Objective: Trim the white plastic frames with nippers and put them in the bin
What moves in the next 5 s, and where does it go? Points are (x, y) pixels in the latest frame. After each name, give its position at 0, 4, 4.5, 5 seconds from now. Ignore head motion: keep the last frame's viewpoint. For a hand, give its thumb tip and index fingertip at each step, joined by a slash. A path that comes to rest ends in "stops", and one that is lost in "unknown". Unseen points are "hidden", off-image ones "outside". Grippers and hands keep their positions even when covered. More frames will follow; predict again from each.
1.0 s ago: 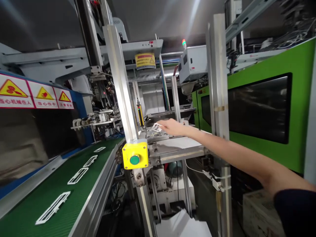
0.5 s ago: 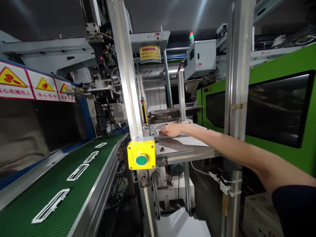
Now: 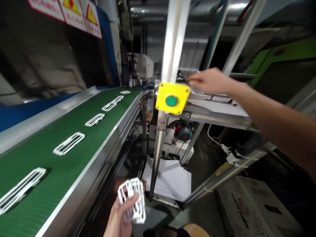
right hand: (193, 85)/(189, 85) (187, 118)/(168, 109) (143, 195)/(131, 178) outside

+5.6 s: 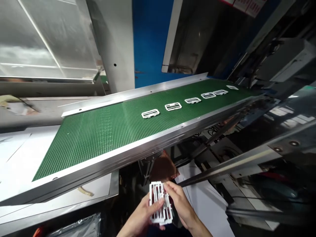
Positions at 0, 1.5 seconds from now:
stack of white plastic frames: (160, 203) (133, 212)
left hand: (165, 198)/(166, 193) (146, 212)/(146, 209)
right hand: (164, 183)/(163, 193) (134, 207)/(136, 205)

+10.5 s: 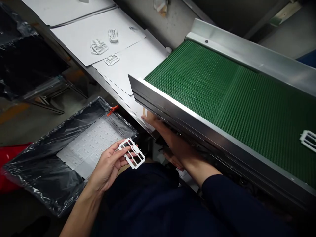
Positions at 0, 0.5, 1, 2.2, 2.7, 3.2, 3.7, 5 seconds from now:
stack of white plastic frames: (132, 153) (133, 153) (144, 151) (158, 183) (160, 197) (164, 203) (164, 205) (160, 185)
nippers with tan handles: hidden (141, 126) (170, 151) (171, 166) (170, 173) (175, 185) (176, 187) (182, 176)
left hand: (130, 149)/(131, 141) (131, 149)/(132, 141) (143, 147)/(142, 140) (155, 171)/(152, 174) (159, 180)/(158, 183) (166, 185)/(158, 190) (166, 184)/(159, 190) (162, 163)/(174, 168)

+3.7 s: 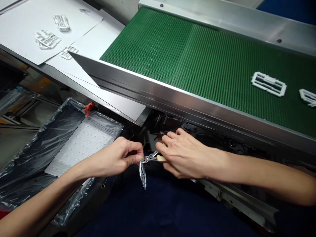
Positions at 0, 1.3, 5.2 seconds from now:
stack of white plastic frames: (143, 175) (142, 161) (137, 160)
nippers with tan handles: (155, 157) (163, 148) outside
left hand: (143, 157)/(137, 164) (140, 141)/(154, 144) (142, 145)/(138, 148)
right hand: (163, 162)/(166, 154) (162, 154)/(166, 144) (270, 101)/(274, 93)

